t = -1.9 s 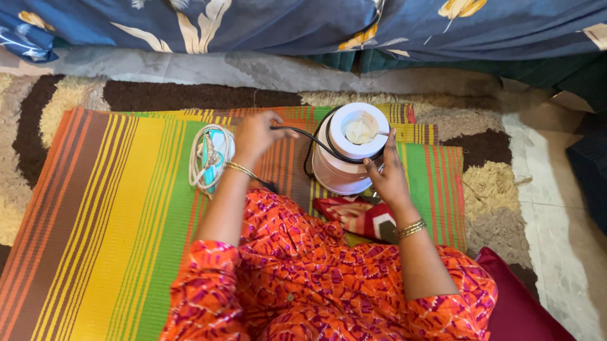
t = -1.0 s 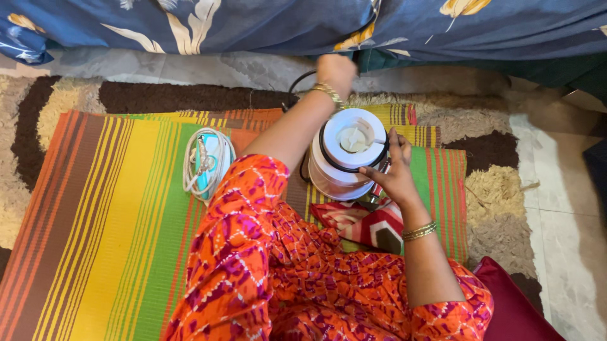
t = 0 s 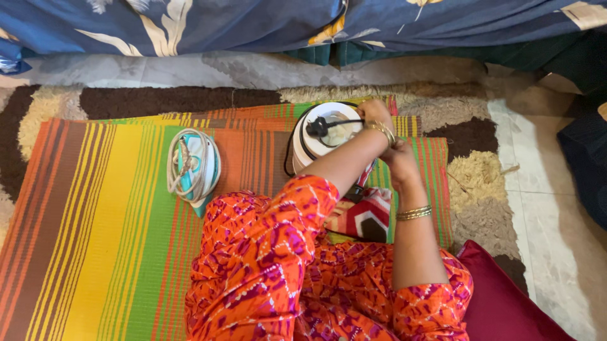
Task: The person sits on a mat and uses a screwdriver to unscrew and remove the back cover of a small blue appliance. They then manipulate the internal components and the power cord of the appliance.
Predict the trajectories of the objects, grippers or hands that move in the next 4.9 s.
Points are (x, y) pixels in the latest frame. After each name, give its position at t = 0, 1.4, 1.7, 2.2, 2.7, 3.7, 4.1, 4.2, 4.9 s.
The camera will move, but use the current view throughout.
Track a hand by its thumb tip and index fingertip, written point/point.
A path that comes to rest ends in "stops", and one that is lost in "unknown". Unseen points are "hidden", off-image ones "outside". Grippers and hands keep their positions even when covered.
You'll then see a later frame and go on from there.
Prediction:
left hand: (369, 112)/(368, 114) (371, 175)/(370, 171) (355, 187)/(363, 174) (320, 169)/(317, 161) (314, 172)/(301, 153) (320, 176)/(316, 161) (315, 170)/(318, 165) (315, 168)/(318, 165) (315, 164)/(316, 168)
right hand: (376, 149)/(376, 140) (373, 139)/(372, 133) (368, 140)/(370, 138) (369, 142)/(371, 141) (326, 163)/(329, 159) (324, 158)/(323, 152) stops

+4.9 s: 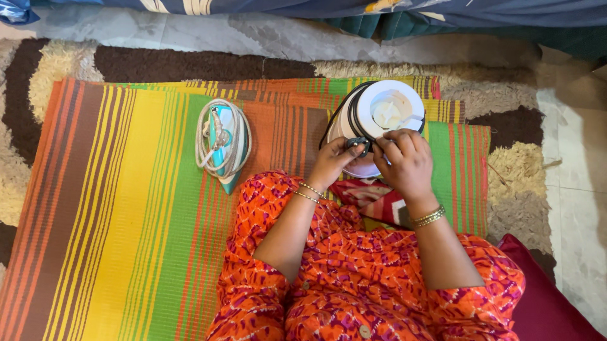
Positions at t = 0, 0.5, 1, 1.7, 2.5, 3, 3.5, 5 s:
left hand: (359, 148)/(357, 153) (354, 155)/(350, 149) (357, 157)/(361, 160) (358, 167)/(361, 162) (335, 139)/(329, 131) (335, 140)/(331, 130) (334, 139)/(328, 127) (335, 133)/(337, 120)
right hand: (378, 145)/(380, 139) (376, 153)/(374, 143) (369, 161)/(372, 141) (374, 159)/(427, 117) (380, 165)/(434, 128) (387, 166)/(407, 154) (389, 160)/(412, 144) (376, 159)/(409, 140)

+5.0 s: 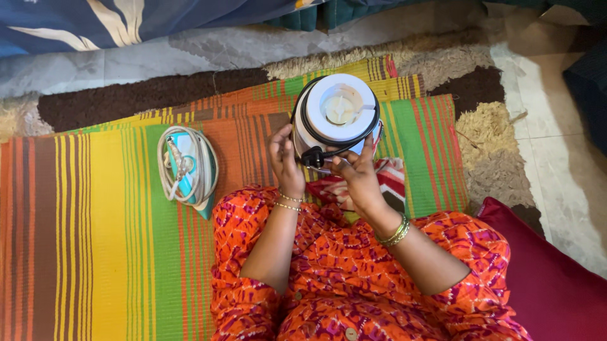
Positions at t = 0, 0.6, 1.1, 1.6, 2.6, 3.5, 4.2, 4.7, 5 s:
white mixer grinder base with black cord: (338, 119) (338, 116) (334, 121) (333, 125) (337, 127) (341, 129) (404, 114) (430, 104) (431, 97)
left hand: (290, 143)/(290, 128) (314, 138)/(302, 124) (302, 145)/(284, 129) (306, 152)/(294, 130) (308, 158)/(295, 133) (320, 155)/(302, 146) (336, 158)/(334, 148) (329, 160)/(330, 153) (335, 163)/(333, 154)
right hand: (337, 160)/(368, 132) (338, 162)/(357, 137) (372, 124)/(402, 110) (359, 121)/(392, 92) (364, 113)/(374, 98) (346, 98)/(337, 77) (455, 118)/(466, 108) (481, 128)/(485, 123) (479, 119)/(502, 115)

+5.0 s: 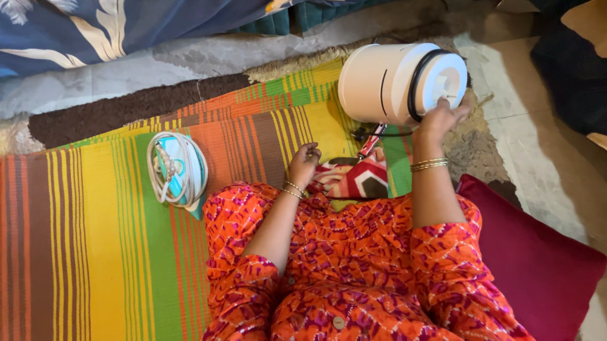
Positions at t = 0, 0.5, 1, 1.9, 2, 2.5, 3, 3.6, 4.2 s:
white mixer grinder base with black cord: (401, 84) (357, 60) (356, 64) (366, 68) (375, 66) (368, 61) (371, 60) (381, 55) (381, 55)
left hand: (318, 153)/(316, 145) (315, 151)/(313, 144) (314, 146)/(312, 138) (313, 141)/(311, 131) (312, 142)/(311, 132) (312, 144)/(310, 134) (253, 132)/(235, 118) (207, 154)/(173, 159) (197, 156)/(159, 170)
right hand: (443, 98)/(464, 93) (359, 102)/(368, 78) (377, 56)/(385, 31) (351, 45)/(372, 21) (364, 37)/(392, 12) (355, 33)/(386, 2) (363, 70)/(384, 31) (374, 134)/(398, 123) (368, 141)/(389, 133)

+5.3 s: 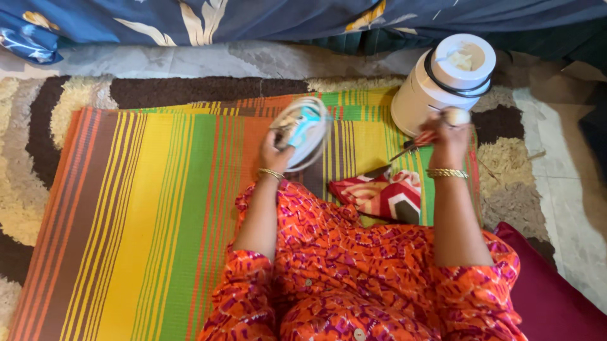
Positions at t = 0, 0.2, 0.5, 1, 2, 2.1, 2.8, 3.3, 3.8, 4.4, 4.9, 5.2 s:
turquoise clothes iron with white cord: (302, 133) (343, 142) (360, 160) (347, 154) (357, 139) (355, 140) (356, 148) (356, 149) (374, 164) (370, 172) stops
red and white handled screwdriver: (432, 134) (487, 129) (415, 150) (381, 149) (385, 144) (385, 145) (388, 148) (391, 149) (502, 137) (439, 153) (432, 150) (428, 149)
left hand: (291, 147)/(284, 134) (316, 157)/(314, 141) (327, 168)/(335, 148) (323, 160)/(329, 135) (343, 150)/(342, 142) (323, 141)/(326, 137) (348, 163)/(339, 140) (353, 170)/(340, 149) (359, 169)/(356, 155) (358, 191)/(350, 164) (356, 186)/(353, 165) (355, 186)/(352, 165)
right hand: (436, 119)/(441, 114) (492, 113)/(507, 106) (394, 140)/(403, 109) (363, 170)/(374, 117) (370, 161)/(374, 122) (372, 164)/(372, 124) (381, 174)/(368, 134) (383, 176)/(366, 138) (563, 137)/(556, 143) (451, 165)/(477, 151) (439, 161)/(462, 147) (436, 163)/(459, 148)

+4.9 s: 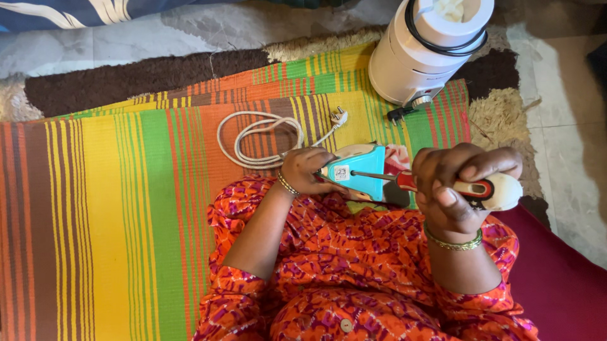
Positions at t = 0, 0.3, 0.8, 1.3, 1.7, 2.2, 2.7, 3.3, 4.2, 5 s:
turquoise clothes iron with white cord: (357, 172) (356, 172) (353, 173) (351, 183) (350, 180) (337, 177) (338, 180) (339, 180) (342, 180) (343, 176)
red and white handled screwdriver: (432, 185) (427, 184) (418, 191) (412, 195) (399, 189) (368, 198) (369, 199) (375, 211) (378, 211) (391, 176)
left hand: (341, 186)/(335, 160) (339, 186)/(334, 160) (336, 187)/(333, 161) (340, 204)/(345, 160) (348, 211)/(346, 160) (332, 209)/(335, 156) (331, 213)/(336, 160) (332, 215)/(338, 160) (336, 214)/(340, 160) (344, 207)/(339, 154)
right hand: (440, 192)/(471, 173) (436, 196)/(467, 176) (428, 212)/(453, 190) (405, 209)/(426, 185) (392, 230)/(434, 169) (376, 232)/(390, 184) (376, 220)/(397, 191) (387, 237)/(398, 215) (385, 237)/(411, 208) (388, 194)/(418, 154)

